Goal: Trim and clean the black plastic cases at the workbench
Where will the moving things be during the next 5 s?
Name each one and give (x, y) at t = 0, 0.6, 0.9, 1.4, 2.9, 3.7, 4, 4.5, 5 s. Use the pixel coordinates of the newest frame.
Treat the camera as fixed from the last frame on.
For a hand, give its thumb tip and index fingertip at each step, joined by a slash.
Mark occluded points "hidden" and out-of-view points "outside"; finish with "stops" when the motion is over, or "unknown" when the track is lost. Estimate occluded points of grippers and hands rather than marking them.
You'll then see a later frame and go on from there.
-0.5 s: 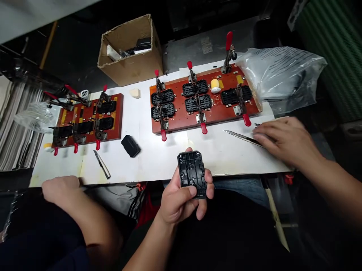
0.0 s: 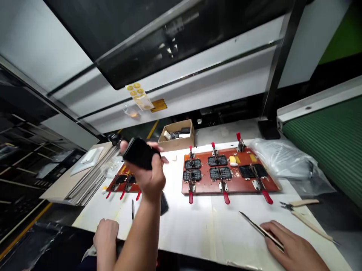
black plastic case: (141, 154) (200, 216) (217, 244) (221, 245) (227, 244) (225, 245) (226, 247) (233, 260) (224, 231)
slim utility knife: (262, 231) (251, 252) (237, 262) (240, 268) (247, 246) (239, 264) (243, 248) (259, 236) (282, 222)
left hand: (163, 150)/(134, 138) (210, 228)/(199, 204) (227, 261)/(218, 228) (232, 264)/(223, 229) (232, 260)/(226, 226) (230, 263)/(227, 228) (233, 267)/(229, 231) outside/(236, 238) (234, 235)/(220, 212)
right hand: (268, 243)/(259, 229) outside/(197, 239) outside/(220, 250) (243, 266)/(224, 252) (233, 248)/(237, 249) (245, 262)/(232, 251) (245, 245)/(234, 235) (253, 238)/(252, 240) (235, 172)/(235, 169)

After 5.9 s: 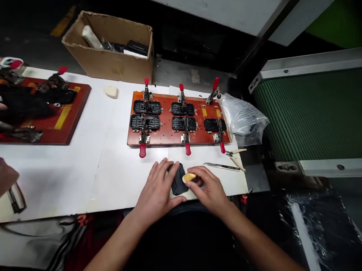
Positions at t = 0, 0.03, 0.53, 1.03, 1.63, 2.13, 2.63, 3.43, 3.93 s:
small yellow and white cleaning sponge: (188, 178) (186, 177) (184, 181) (188, 169) (188, 185) (187, 182) (195, 191) (195, 188) (190, 169)
left hand: (183, 195)/(179, 163) (182, 194)/(179, 163) (183, 194)/(177, 170) (185, 193)/(178, 171) (186, 193)/(179, 172) (186, 193)/(179, 171) (186, 192)/(181, 171) (187, 193)/(183, 170) (187, 192)/(184, 170)
right hand: (188, 182)/(186, 171) (187, 182)/(184, 172) (183, 181)/(179, 173) (188, 170)/(184, 165) (187, 183)/(183, 177) (193, 187)/(185, 185) (195, 189)/(190, 188) (193, 184)/(190, 184) (192, 178)/(191, 177)

